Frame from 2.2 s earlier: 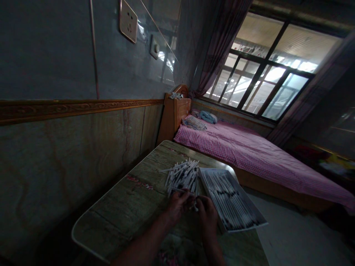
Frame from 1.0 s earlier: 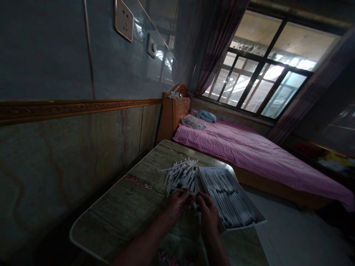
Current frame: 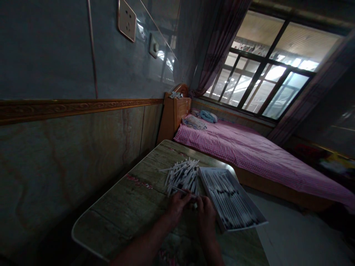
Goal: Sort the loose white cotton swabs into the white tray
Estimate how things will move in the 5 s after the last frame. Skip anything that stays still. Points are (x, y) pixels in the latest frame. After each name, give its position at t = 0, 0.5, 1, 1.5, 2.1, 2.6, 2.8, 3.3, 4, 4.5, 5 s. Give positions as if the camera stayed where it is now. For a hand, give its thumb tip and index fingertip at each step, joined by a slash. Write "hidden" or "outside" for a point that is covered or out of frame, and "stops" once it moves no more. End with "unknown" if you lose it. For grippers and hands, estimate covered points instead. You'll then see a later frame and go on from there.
white pen-like swab stick: (186, 193) (188, 194) (189, 195) (191, 197) (208, 198) (208, 197) (208, 198) (197, 199) (195, 201) stops
left hand: (192, 194)/(189, 193) (197, 197)/(193, 198) (199, 201)/(195, 200) (201, 206)/(197, 205) (200, 224)/(203, 218) (192, 215)/(200, 211) (191, 205)/(195, 200) (184, 188)/(181, 185) (187, 189)/(184, 185) stops

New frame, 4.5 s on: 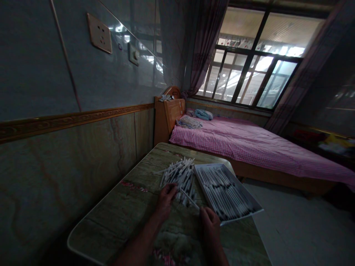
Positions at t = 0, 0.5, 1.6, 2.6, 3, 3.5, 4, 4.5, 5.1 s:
right hand: (201, 208)/(205, 221) (200, 208)/(205, 221) (200, 209)/(206, 221) (201, 209)/(206, 222) (200, 207)/(201, 218) (195, 209)/(190, 205) (194, 209)/(190, 206) (194, 211)/(191, 207) (195, 212)/(191, 207)

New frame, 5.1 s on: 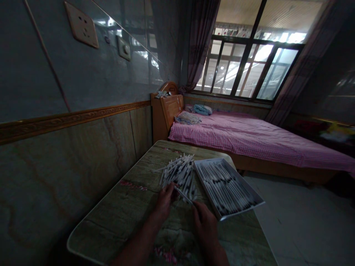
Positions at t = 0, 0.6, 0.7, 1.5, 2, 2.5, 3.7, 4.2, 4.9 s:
left hand: (175, 183)/(176, 187) (172, 181)/(175, 184) (174, 180)/(175, 185) (178, 191)/(180, 187) (175, 193)/(182, 188) (174, 193)/(183, 187) (183, 187)/(184, 190) (179, 184)/(180, 186) (181, 187)/(183, 190)

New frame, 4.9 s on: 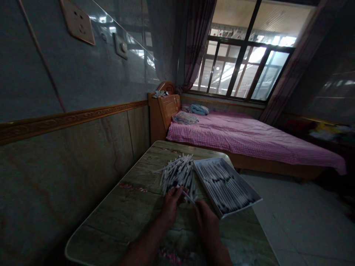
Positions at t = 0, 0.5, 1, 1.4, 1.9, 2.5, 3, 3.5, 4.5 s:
white pen-like swab stick: (187, 196) (188, 197) (187, 194) (188, 197) (191, 190) (225, 168) (217, 166) hidden hidden
left hand: (183, 188)/(184, 190) (184, 189)/(186, 191) (179, 184)/(183, 184) (183, 186)/(185, 189) (179, 185)/(183, 183) (185, 187)/(186, 189) (177, 183)/(179, 185) (171, 187)/(172, 188) unknown
right hand: (196, 208)/(193, 204) (196, 205)/(194, 214) (196, 203)/(195, 212) (196, 204)/(196, 215) (200, 198)/(199, 207) (230, 173)/(228, 175) (221, 168)/(218, 167) (194, 187)/(189, 188) (185, 198)/(181, 197)

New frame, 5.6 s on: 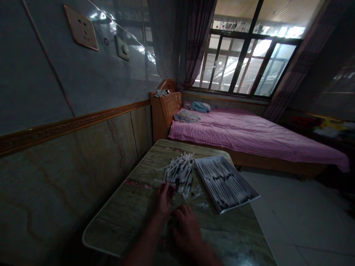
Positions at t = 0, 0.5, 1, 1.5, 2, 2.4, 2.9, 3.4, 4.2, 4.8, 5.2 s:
white pen-like swab stick: (165, 183) (167, 183) (169, 183) (170, 183) (170, 184) (169, 184) (168, 184) (167, 183) (167, 182) (167, 183) (173, 183)
thin white refill stick: hidden hidden hidden hidden (196, 180) (197, 181) (185, 196) stops
left hand: (170, 181)/(169, 185) (172, 183)/(171, 185) (175, 184)/(174, 185) (175, 184)/(174, 184) (176, 185)/(174, 185) (177, 186)/(175, 185) (173, 182)/(171, 185) (173, 182)/(172, 185) (172, 182)/(171, 185) (171, 181)/(171, 184) (179, 184)/(177, 186)
right hand: (175, 222)/(172, 218) (189, 200)/(185, 197) (191, 202)/(188, 198) (192, 197)/(191, 197) (198, 195)/(196, 186) (201, 196)/(198, 187) (197, 210)/(189, 205) (197, 210)/(189, 205) (197, 207)/(190, 205) (198, 208)/(189, 203) (197, 205)/(189, 202)

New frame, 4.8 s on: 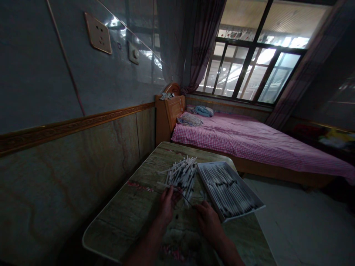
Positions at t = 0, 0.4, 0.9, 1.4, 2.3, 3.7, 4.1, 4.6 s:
white pen-like swab stick: (169, 187) (175, 187) (174, 184) (174, 186) (179, 188) (183, 189) stops
left hand: (174, 185)/(173, 188) (182, 189)/(179, 190) (170, 187)/(171, 185) (172, 186)/(171, 185) (183, 188)/(181, 188) (192, 192)/(188, 191) stops
right hand: (200, 215)/(191, 208) (200, 211)/(192, 208) (184, 214)/(179, 206) (181, 216)/(176, 218) (191, 200)/(189, 202) (197, 198)/(195, 197) stops

